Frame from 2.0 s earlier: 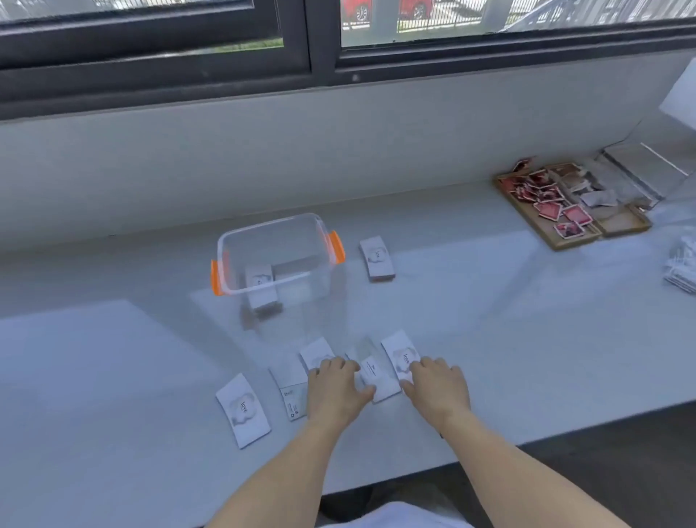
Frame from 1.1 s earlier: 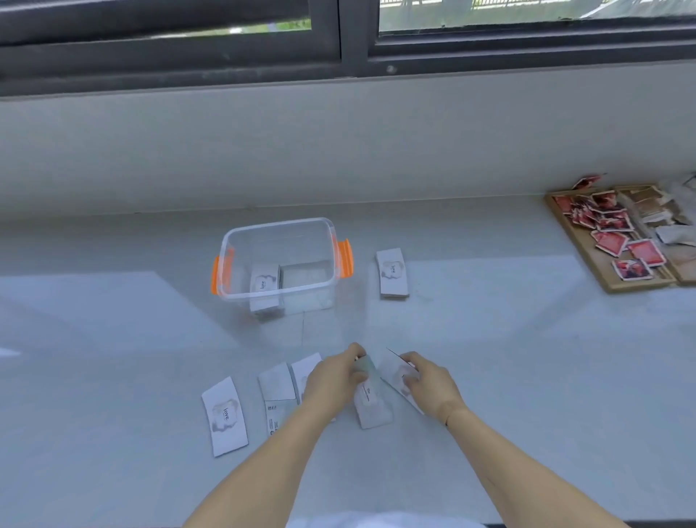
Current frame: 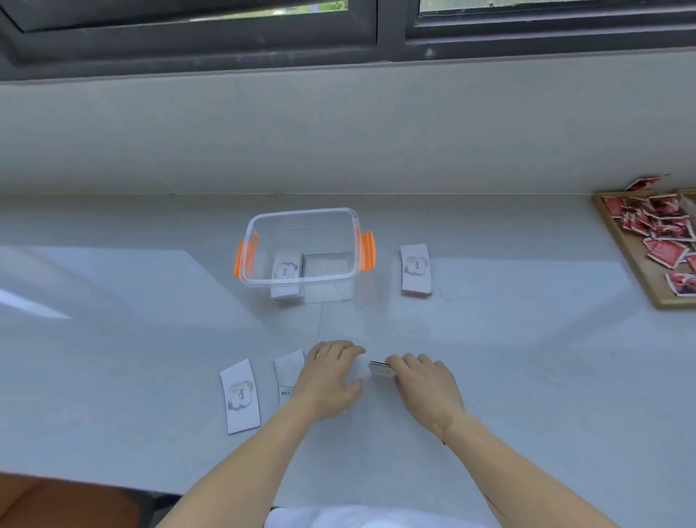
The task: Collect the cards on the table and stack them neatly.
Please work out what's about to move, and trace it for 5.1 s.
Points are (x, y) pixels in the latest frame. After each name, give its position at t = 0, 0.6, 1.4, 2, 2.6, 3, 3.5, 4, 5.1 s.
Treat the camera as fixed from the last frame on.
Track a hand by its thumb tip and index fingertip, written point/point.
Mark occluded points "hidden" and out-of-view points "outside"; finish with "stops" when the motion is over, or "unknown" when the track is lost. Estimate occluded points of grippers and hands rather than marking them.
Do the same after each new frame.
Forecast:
green and white printed card: (288, 373) (288, 373) (288, 373) (288, 373) (297, 395) (329, 353) hidden hidden hidden
white card with cloud emblem: (239, 396) (239, 396) (239, 396) (239, 396) (239, 396) (239, 396) (239, 396) (239, 396) (307, 359)
left hand: (354, 377)/(361, 350) (319, 383)/(338, 358) (363, 370)/(389, 365) (314, 385)/(334, 355) (291, 393)/(301, 363) (302, 353)/(316, 347) (366, 378)/(385, 363) (323, 382)/(345, 355) (275, 356)/(294, 345)
right hand: (407, 375)/(393, 362) (404, 393)/(398, 380) (392, 388)/(393, 347) (393, 387)/(392, 368) (386, 384)/(387, 353) (385, 393)/(389, 349) (387, 395)/(394, 343) (392, 390)/(394, 367) (393, 396)/(391, 351)

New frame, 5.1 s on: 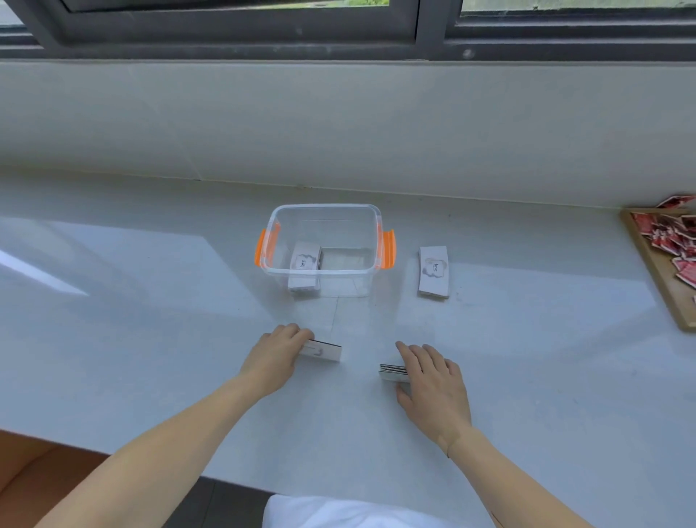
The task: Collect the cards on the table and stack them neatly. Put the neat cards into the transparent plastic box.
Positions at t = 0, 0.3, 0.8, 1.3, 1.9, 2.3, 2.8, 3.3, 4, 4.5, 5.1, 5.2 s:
pale green and white cards: (394, 373) (394, 374) (397, 374) (410, 371) (405, 372) (405, 374) (403, 371) (405, 364) (423, 317) (431, 270) stops
white card with cloud emblem: (321, 351) (381, 357) hidden hidden hidden hidden hidden hidden hidden hidden hidden hidden
left hand: (288, 346)/(308, 336) (346, 354)/(370, 342) (377, 381)/(404, 358) (393, 379)/(410, 365) (390, 378)/(390, 364) (390, 374)/(389, 362) (384, 373)/(388, 361) (381, 364)/(388, 348) (414, 327)/(414, 319) (420, 276)/(421, 271) (421, 267)/(417, 271) (422, 266)/(418, 271)
right hand: (404, 395)/(405, 351) (403, 398)/(407, 343) (407, 394)/(410, 341) (415, 383)/(414, 351) (414, 382)/(415, 368) (414, 386)/(414, 371) (407, 389)/(411, 360) (414, 366)/(414, 353) (427, 318)/(436, 307) (438, 273)/(446, 266) (433, 268)/(455, 259) (430, 270)/(457, 260)

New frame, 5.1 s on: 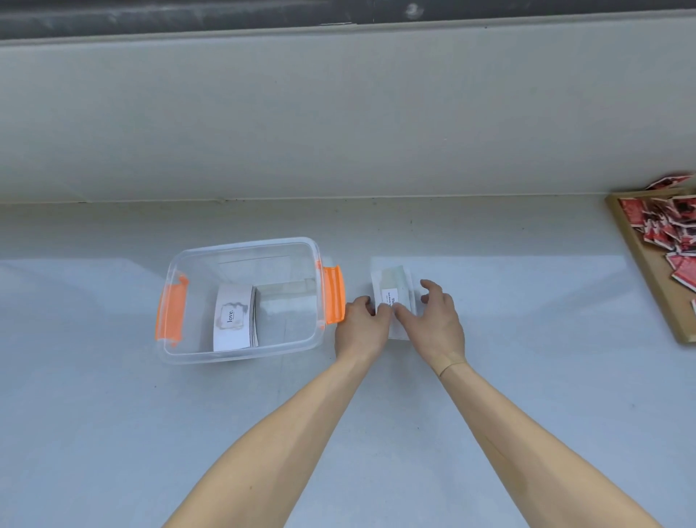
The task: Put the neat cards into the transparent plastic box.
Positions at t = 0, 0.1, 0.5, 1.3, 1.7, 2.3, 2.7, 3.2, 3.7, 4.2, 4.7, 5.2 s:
pale green and white cards: (393, 297) (393, 297) (394, 298) (382, 404) (351, 481) (330, 481) (326, 474) (329, 481) (329, 470) (338, 473) (367, 468) (364, 472)
left hand: (381, 305)/(377, 306) (382, 303)/(378, 306) (380, 310)/(382, 322) (371, 436)/(353, 387) (341, 514)/(338, 463) (314, 495)/(318, 462) (294, 508)/(278, 440) (310, 488)/(301, 441) (286, 455)/(280, 422) (344, 491)/(336, 441) (344, 487)/(334, 445) (343, 493)/(332, 447)
right hand: (396, 305)/(422, 285) (392, 306)/(424, 284) (386, 314)/(400, 312) (405, 431)/(398, 395) (389, 485)/(357, 455) (361, 496)/(345, 473) (356, 497)/(350, 471) (359, 501)/(352, 475) (356, 501)/(351, 471) (359, 492)/(350, 463) (403, 497)/(433, 423) (382, 502)/(400, 437)

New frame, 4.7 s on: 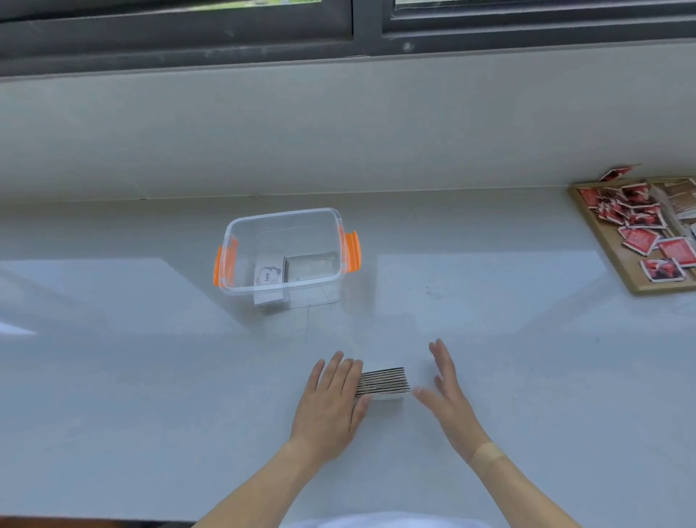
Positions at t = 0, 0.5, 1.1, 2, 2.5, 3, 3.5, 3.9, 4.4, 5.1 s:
pale green and white cards: (381, 383) (379, 385) (376, 388) (357, 386) (358, 389) (351, 371) (357, 377) (369, 378) (360, 375) (279, 367)
left hand: (363, 394)/(353, 371) (362, 396)/(352, 372) (360, 397)/(349, 372) (342, 400)/(343, 375) (342, 400)/(342, 379) (341, 386)/(338, 362) (360, 397)/(339, 338) (368, 415)/(358, 356) (346, 401)/(347, 346) (276, 373)/(272, 341)
right hand: (410, 393)/(432, 343) (393, 405)/(406, 356) (372, 409)/(380, 350) (370, 395)/(368, 376) (367, 400)/(368, 376) (358, 387)/(356, 362) (355, 395)/(359, 371) (353, 393)/(353, 368) (357, 393)/(357, 369) (276, 377)/(284, 355)

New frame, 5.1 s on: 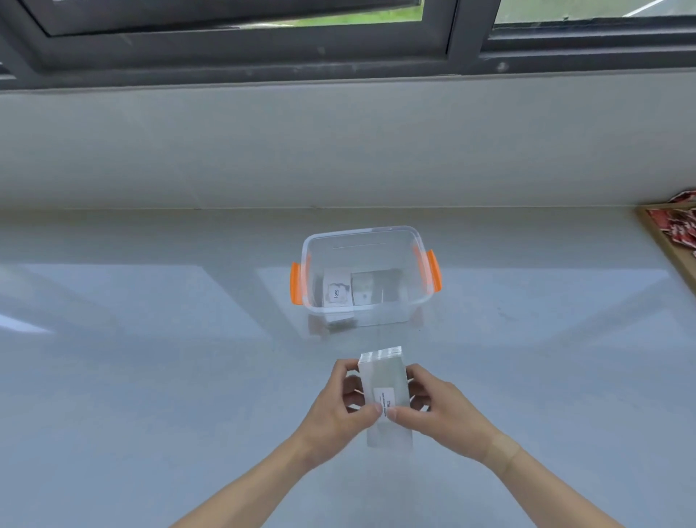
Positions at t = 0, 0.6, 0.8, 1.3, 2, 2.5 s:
pale green and white cards: (385, 396) (371, 265) (381, 270) (393, 287) stops
left hand: (382, 402)/(371, 368) (366, 261)/(353, 253) (380, 264)/(365, 260) (389, 282)/(375, 280) (385, 286)/(377, 293) (385, 288)/(377, 291)
right hand: (386, 408)/(388, 383) (399, 305)/(402, 223) (391, 298)/(396, 226) (387, 279)/(400, 225) (389, 274)/(408, 228) (391, 273)/(408, 226)

